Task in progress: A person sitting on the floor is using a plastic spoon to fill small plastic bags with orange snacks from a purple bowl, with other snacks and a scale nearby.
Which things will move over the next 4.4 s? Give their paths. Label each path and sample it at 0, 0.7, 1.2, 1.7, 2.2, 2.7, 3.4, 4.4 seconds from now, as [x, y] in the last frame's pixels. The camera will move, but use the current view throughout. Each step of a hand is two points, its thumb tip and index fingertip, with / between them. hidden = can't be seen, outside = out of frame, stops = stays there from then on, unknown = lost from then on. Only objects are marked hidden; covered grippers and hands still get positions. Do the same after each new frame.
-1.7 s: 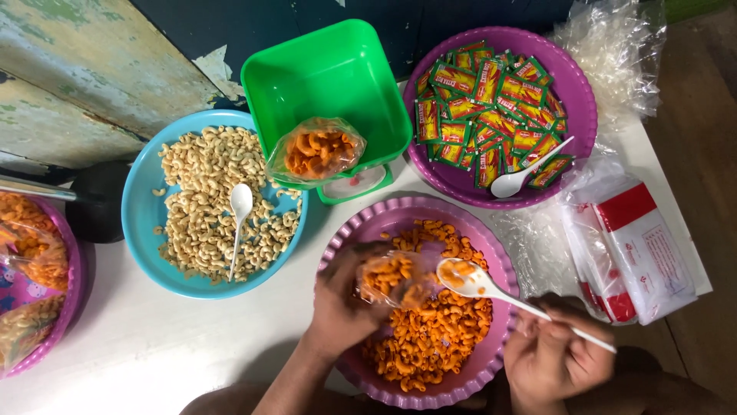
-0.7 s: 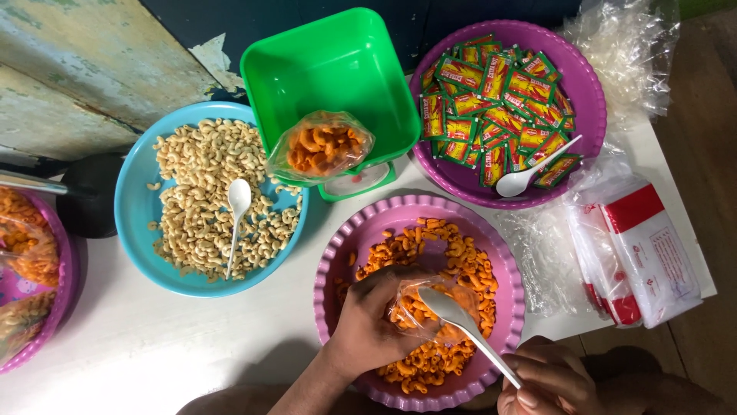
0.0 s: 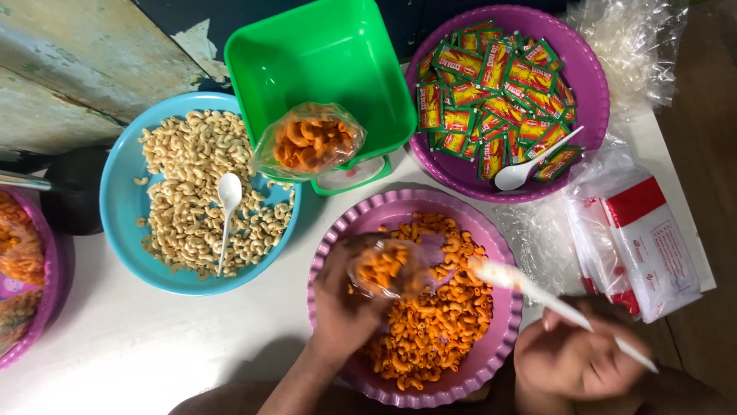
white plastic spoon: [547, 301] [486, 252] [455, 265] [445, 272] [463, 270] [504, 270] [501, 305] [460, 318]
small clear plastic bag of orange snacks: [385, 267] [372, 264] [373, 263] [375, 262] [376, 259] [384, 266] [411, 291] [409, 283]
left hand: [402, 277]/[382, 245] [379, 280]/[363, 241] [380, 279]/[359, 237] [385, 274]/[361, 239] [382, 275]/[360, 239] [385, 282]/[373, 241] [409, 297]/[409, 260] [413, 300]/[403, 256]
right hand: [598, 334]/[598, 326] [508, 256]/[501, 254] [477, 269]/[479, 258] [468, 275]/[470, 265] [496, 271]/[501, 262] [552, 285]/[560, 284] [545, 345]/[561, 340] [506, 359]/[522, 361]

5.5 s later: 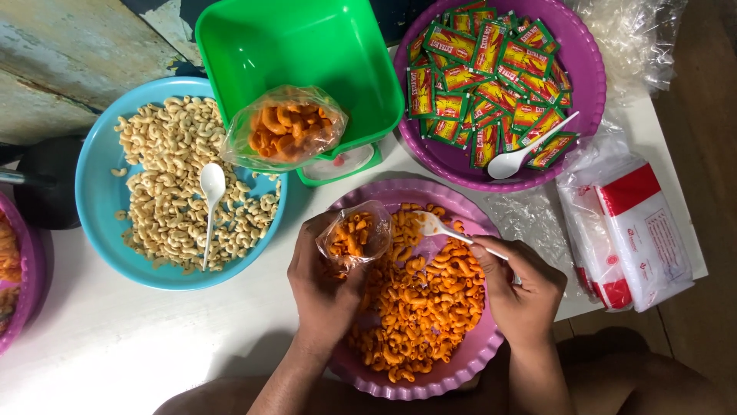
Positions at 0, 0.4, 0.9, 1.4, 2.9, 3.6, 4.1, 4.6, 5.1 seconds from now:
white plastic spoon: [456, 235] [447, 245] [463, 243] [515, 246] [454, 292] [492, 233] [457, 237] [438, 256] [455, 254]
small clear plastic bag of orange snacks: [354, 235] [355, 235] [367, 245] [375, 240] [388, 270] [356, 258] [351, 260] [341, 253] [352, 249]
left hand: [357, 262]/[340, 217] [358, 262]/[341, 217] [384, 266]/[349, 237] [369, 260]/[350, 224] [405, 285]/[383, 240] [398, 274]/[362, 227] [394, 277]/[333, 230] [369, 265]/[328, 216] [364, 247]/[330, 216]
right hand: [476, 249]/[477, 240] [470, 258]/[472, 244] [499, 255]/[507, 244] [565, 269]/[568, 261] [487, 331]/[507, 333] [526, 247]/[533, 240] [481, 250]/[479, 242] [462, 263]/[460, 252] [495, 261]/[495, 247]

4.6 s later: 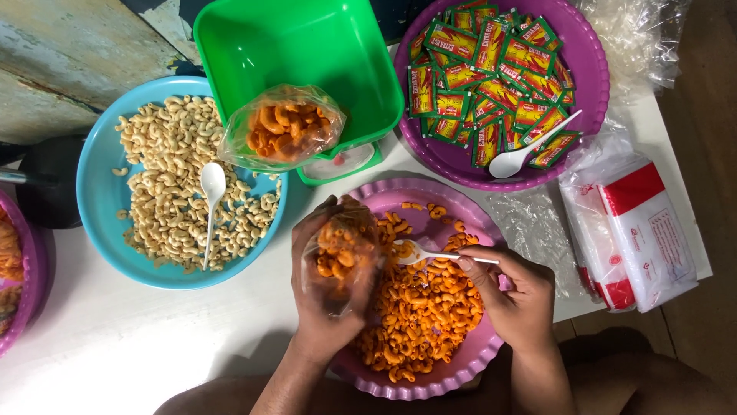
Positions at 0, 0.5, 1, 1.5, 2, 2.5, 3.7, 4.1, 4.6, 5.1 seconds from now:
white plastic spoon: [440, 256] [456, 255] [522, 278] [459, 305] [487, 314] [488, 257] [475, 261] [517, 279] [446, 301] [494, 236]
small clear plastic bag of orange snacks: [342, 254] [353, 250] [384, 257] [402, 267] [387, 261] [356, 252] [362, 251] [381, 260] [409, 285] [349, 244]
left hand: [370, 265]/[329, 216] [365, 248]/[331, 216] [368, 276]/[357, 223] [387, 281]/[377, 235] [394, 275]/[368, 231] [370, 252]/[342, 221] [373, 251]/[341, 221] [384, 271]/[360, 231] [419, 294]/[404, 252] [368, 250]/[338, 222]
right hand: [464, 264]/[462, 252] [497, 262]/[497, 248] [579, 300]/[580, 290] [491, 336]/[499, 331] [544, 361]/[565, 364] [513, 256]/[505, 255] [515, 254]/[510, 250] [571, 294]/[569, 286] [504, 346]/[509, 354] [528, 250]/[525, 245]

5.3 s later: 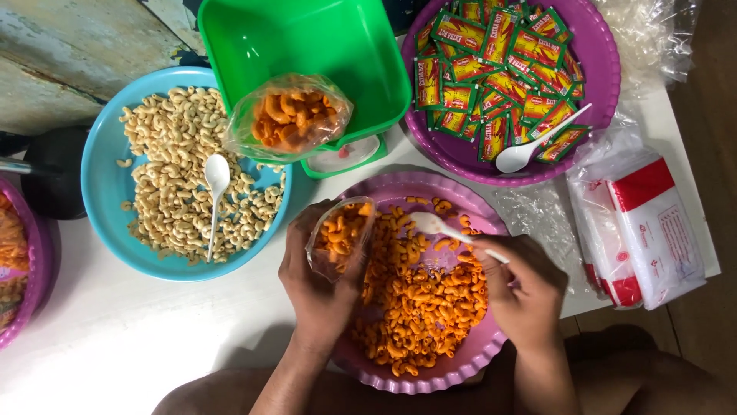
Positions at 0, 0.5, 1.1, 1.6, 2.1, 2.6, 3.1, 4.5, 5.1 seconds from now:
white plastic spoon: [456, 234] [432, 289] [487, 244] [459, 257] [501, 255] [456, 281] [489, 236] [516, 281] [544, 269]
small clear plastic bag of orange snacks: [342, 235] [344, 234] [346, 236] [350, 235] [380, 246] [404, 262] [376, 245] [403, 259] [372, 245]
left hand: [359, 240]/[331, 211] [360, 241]/[334, 212] [363, 238]/[336, 211] [372, 238]/[334, 211] [374, 259]/[354, 219] [417, 274]/[400, 233] [384, 254]/[361, 219] [409, 268]/[393, 228] [393, 250]/[364, 223]
right hand: [483, 252]/[478, 242] [470, 295]/[462, 296] [520, 246]/[511, 246] [493, 251]/[488, 249] [552, 268]/[550, 260] [529, 326]/[525, 327] [519, 243]/[514, 238] [566, 308]/[572, 304] [602, 293]/[611, 292]

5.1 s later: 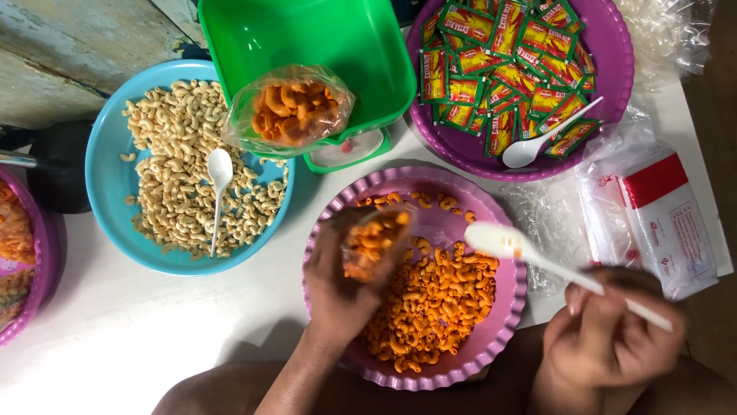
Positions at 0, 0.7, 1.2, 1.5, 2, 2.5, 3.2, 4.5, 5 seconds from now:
white plastic spoon: [550, 266] [474, 267] [486, 259] [490, 251] [492, 247] [524, 276] [489, 299] [436, 269] [462, 255]
small clear plastic bag of orange snacks: [375, 241] [371, 239] [372, 239] [372, 240] [379, 239] [405, 260] [411, 271] [346, 228] [352, 230]
left hand: [396, 246]/[367, 218] [381, 249]/[358, 212] [380, 250]/[356, 213] [382, 247]/[359, 212] [385, 251]/[362, 212] [411, 270]/[389, 227] [428, 285]/[405, 237] [362, 233]/[333, 206] [365, 238]/[338, 207]
right hand: [610, 292]/[620, 291] [499, 263]/[490, 261] [531, 253]/[528, 250] [534, 247]/[531, 243] [538, 245]/[534, 239] [589, 300]/[582, 297] [548, 316]/[561, 332] [466, 271]/[459, 262] [503, 257]/[498, 246]

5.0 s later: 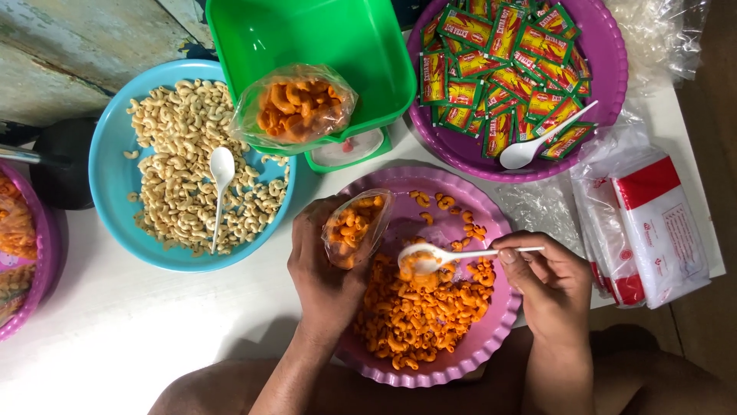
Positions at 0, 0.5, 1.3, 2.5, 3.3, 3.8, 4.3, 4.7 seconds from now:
white plastic spoon: [463, 255] [492, 240] [479, 253] [527, 289] [457, 269] [474, 268] [489, 260] [522, 266]
small clear plastic bag of orange snacks: [356, 228] [357, 229] [361, 231] [407, 261] [366, 235] [369, 235] [375, 236] [388, 242]
left hand: [368, 236]/[342, 206] [367, 240]/[343, 204] [370, 241]/[345, 205] [432, 273]/[404, 235] [377, 249]/[353, 212] [377, 249]/[354, 210] [383, 243]/[359, 208] [387, 256]/[367, 217]
right hand: [503, 256]/[499, 246] [528, 241]/[527, 237] [517, 247]/[516, 241] [589, 303]/[605, 308] [480, 267]/[473, 263] [516, 261]/[512, 253] [534, 254]/[531, 247] [579, 276]/[576, 265]

